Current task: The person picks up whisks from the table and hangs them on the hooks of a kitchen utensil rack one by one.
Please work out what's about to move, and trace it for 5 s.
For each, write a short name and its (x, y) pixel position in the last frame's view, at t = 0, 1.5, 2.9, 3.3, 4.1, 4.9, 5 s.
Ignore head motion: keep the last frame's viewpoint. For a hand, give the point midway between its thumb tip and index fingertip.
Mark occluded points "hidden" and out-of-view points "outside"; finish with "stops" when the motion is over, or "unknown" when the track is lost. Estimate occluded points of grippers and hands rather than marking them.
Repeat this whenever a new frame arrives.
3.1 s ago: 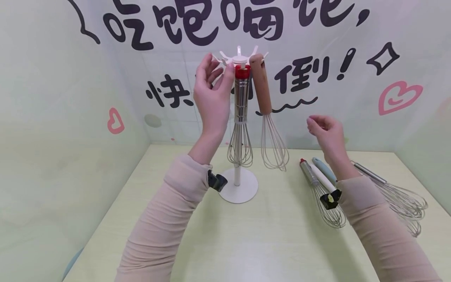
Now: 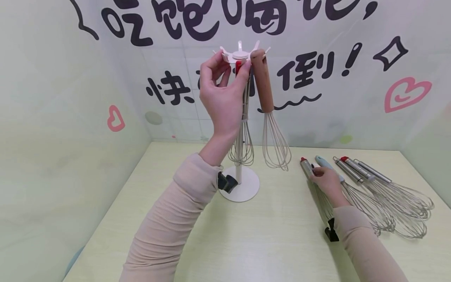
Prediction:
steel whisk with red cap: (317, 188) (317, 176) (303, 138) (298, 134) (294, 113) (289, 111) (288, 110)
left hand: (229, 58) (221, 58) (215, 54) (216, 54) (220, 53) (225, 62) (227, 63)
right hand: (305, 174) (306, 163) (292, 120) (287, 116) (282, 96) (277, 92) (276, 91)

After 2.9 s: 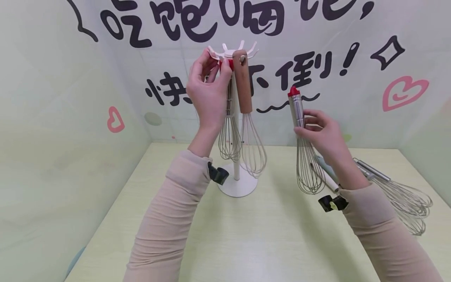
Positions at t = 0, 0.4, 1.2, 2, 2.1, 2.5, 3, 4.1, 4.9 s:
steel whisk with red cap: (302, 137) (296, 133) (292, 112) (287, 110) (286, 109) (284, 108) (283, 107) (273, 113) (261, 114)
left hand: (213, 55) (214, 55) (218, 53) (223, 63) (225, 63) stops
right hand: (291, 120) (285, 116) (280, 96) (275, 92) (274, 91) (271, 93) (270, 93) (261, 98) (252, 103)

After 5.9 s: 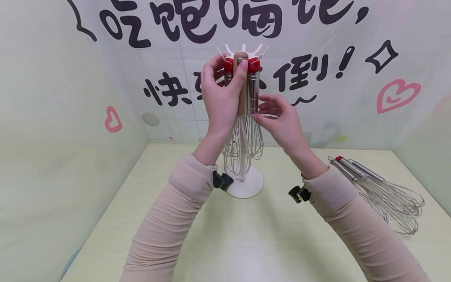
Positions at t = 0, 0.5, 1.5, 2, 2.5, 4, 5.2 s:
steel whisk with red cap: (254, 114) (238, 114) stops
left hand: (229, 59) (228, 59) (230, 59) (231, 59) (230, 59) (214, 58) (211, 57)
right hand: (250, 107) (258, 107) (289, 132) (303, 148) (309, 162) (314, 177) (313, 179)

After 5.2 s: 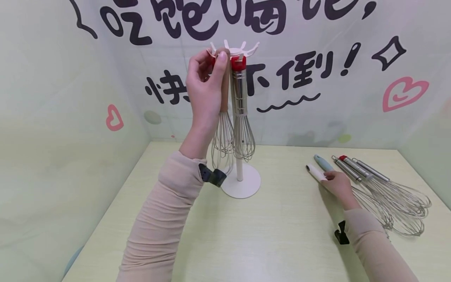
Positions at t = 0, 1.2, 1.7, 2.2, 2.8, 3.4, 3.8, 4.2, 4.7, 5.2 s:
white-handled whisk: (331, 188) (333, 186) (327, 180) (323, 173) (318, 168) (315, 165) (313, 164) (313, 164) (312, 164) (311, 161)
left hand: (213, 54) (211, 54) (211, 54) (211, 54) (216, 54) (219, 54) (219, 52) (224, 53) stops
right hand: (316, 178) (317, 176) (312, 171) (309, 164) (304, 156) (299, 149) (297, 147) (297, 147) (296, 148) (295, 144)

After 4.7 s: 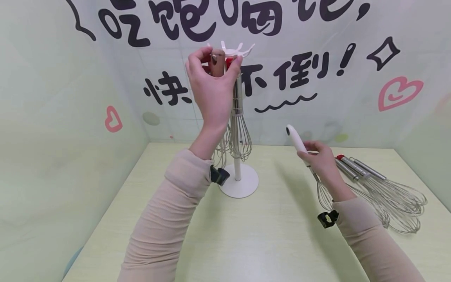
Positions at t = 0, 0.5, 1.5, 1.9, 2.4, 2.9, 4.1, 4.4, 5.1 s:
white utensil rack: (235, 128) (236, 127) (236, 128) (239, 129) (243, 130) stops
white-handled whisk: (309, 163) (308, 160) (303, 146) (298, 141) (299, 134) (297, 128) (291, 116) (290, 113) (287, 107)
right hand: (293, 147) (293, 143) (289, 126) (286, 120) (287, 113) (285, 105) (277, 94) (274, 89) (268, 85)

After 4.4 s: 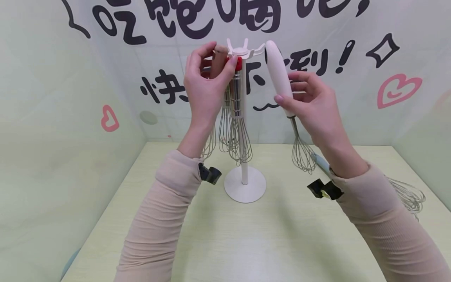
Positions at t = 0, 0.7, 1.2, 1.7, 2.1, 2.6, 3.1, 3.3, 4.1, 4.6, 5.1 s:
white-handled whisk: (290, 111) (286, 105) (287, 102) (286, 103) (291, 103) (292, 104) (282, 108) (277, 110) (265, 115) stops
right hand: (273, 88) (266, 84) (266, 82) (264, 82) (266, 80) (264, 82) (261, 88) (259, 90) (252, 95) (253, 98) (253, 100)

